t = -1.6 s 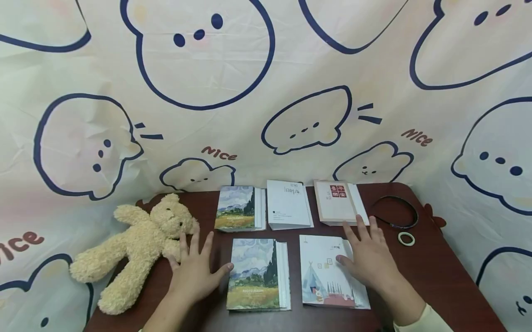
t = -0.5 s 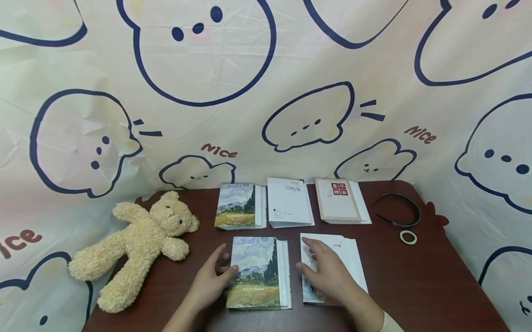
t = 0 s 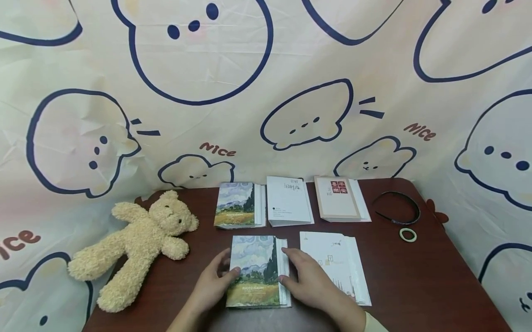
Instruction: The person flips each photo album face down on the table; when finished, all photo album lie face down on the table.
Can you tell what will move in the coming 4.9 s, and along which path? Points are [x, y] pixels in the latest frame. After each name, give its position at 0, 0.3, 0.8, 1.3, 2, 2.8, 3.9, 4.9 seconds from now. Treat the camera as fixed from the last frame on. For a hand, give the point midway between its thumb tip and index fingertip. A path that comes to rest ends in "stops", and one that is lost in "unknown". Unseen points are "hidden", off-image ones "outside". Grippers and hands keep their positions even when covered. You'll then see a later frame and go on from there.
photo album with landscape painting cover and green spine: [256, 271] [255, 271] [253, 270] [250, 269] [247, 267] [244, 267] [239, 269] [262, 268]
left hand: [230, 257] [230, 258] [229, 258] [221, 260] [220, 257] [221, 255] [230, 254] [252, 266]
right hand: [275, 262] [266, 270] [261, 277] [256, 275] [250, 275] [244, 274] [243, 271] [270, 256]

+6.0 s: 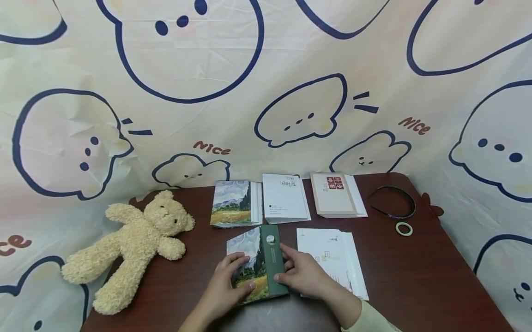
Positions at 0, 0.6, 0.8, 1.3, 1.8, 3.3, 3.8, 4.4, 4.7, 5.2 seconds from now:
photo album with landscape painting cover and green spine: [255, 266] [248, 266] [246, 266] [244, 267] stops
left hand: [248, 269] [241, 270] [240, 271] [239, 269] [244, 263] [284, 263] [297, 266] [300, 265] [299, 265] [293, 263]
right hand: [270, 259] [265, 265] [263, 265] [263, 267] [274, 262] [326, 257] [332, 261] [330, 264] [330, 264] [324, 263]

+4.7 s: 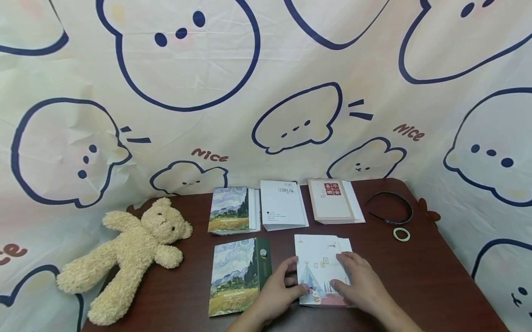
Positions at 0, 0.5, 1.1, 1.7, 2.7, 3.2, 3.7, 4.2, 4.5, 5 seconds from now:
white photo album with tent illustration and blue spine: [323, 270] [317, 268] [314, 266] [310, 264] [302, 262] [296, 261] [290, 260] [284, 259] stops
left hand: [297, 271] [291, 269] [284, 263] [279, 260] [274, 261] [272, 259] [271, 255] stops
right hand: [329, 270] [322, 269] [318, 267] [313, 265] [305, 265] [300, 264] [293, 263] [287, 262] [282, 263] [278, 266]

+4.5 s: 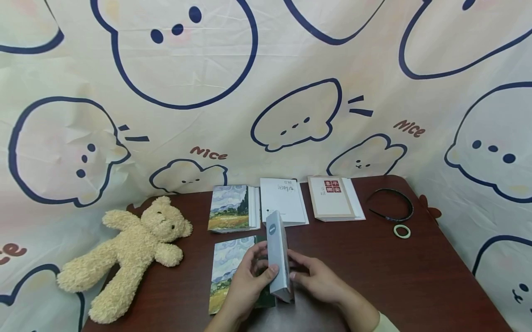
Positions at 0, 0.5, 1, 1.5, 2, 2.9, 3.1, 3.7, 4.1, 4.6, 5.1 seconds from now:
white photo album with tent illustration and blue spine: [279, 257] [280, 259] [284, 260] [290, 261] [297, 261] [311, 264] [313, 266] stops
left hand: [267, 251] [269, 253] [275, 254] [281, 262] [287, 269] [295, 275] [297, 276] [298, 276] [298, 276] [298, 274] [297, 266]
right hand: [281, 261] [278, 264] [286, 254] [297, 249] [308, 249] [329, 252] [331, 253] [332, 261] [335, 263] [333, 266] [334, 260]

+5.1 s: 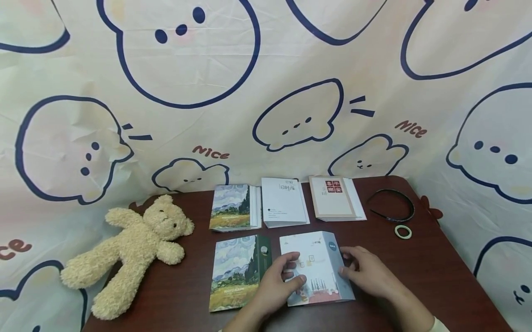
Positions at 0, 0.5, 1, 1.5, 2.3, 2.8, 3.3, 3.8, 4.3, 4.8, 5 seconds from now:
beige photo album with red square characters: [334, 197] [334, 197] [334, 197] [334, 197] [331, 197] [331, 197] [328, 197] [325, 195] [322, 194] stops
left hand: [298, 265] [302, 250] [311, 230] [314, 216] [315, 209] [318, 209] [316, 208] [312, 206] [309, 204] stops
right hand: [335, 259] [340, 240] [344, 221] [345, 209] [341, 205] [341, 207] [339, 207] [335, 206] [331, 205] [327, 204] [325, 204]

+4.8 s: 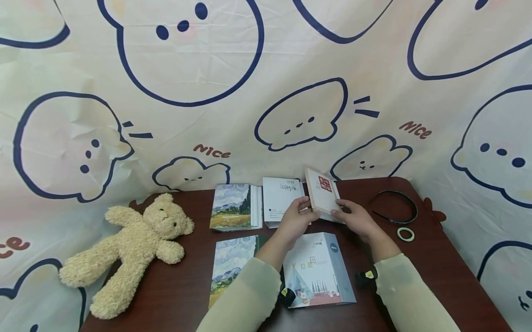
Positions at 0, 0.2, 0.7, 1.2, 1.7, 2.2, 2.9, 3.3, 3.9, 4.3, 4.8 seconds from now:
beige photo album with red square characters: [323, 194] [323, 193] [318, 191] [316, 190] [316, 188] [320, 188] [325, 188] [328, 188] [332, 190] [335, 192] [339, 196]
left hand: [308, 204] [307, 203] [305, 199] [307, 196] [309, 195] [308, 194] [315, 205] [318, 211] [321, 216] [322, 218] [324, 220]
right hand: [329, 205] [327, 205] [322, 203] [320, 201] [317, 199] [319, 195] [331, 188] [334, 187] [340, 192] [348, 194] [358, 199]

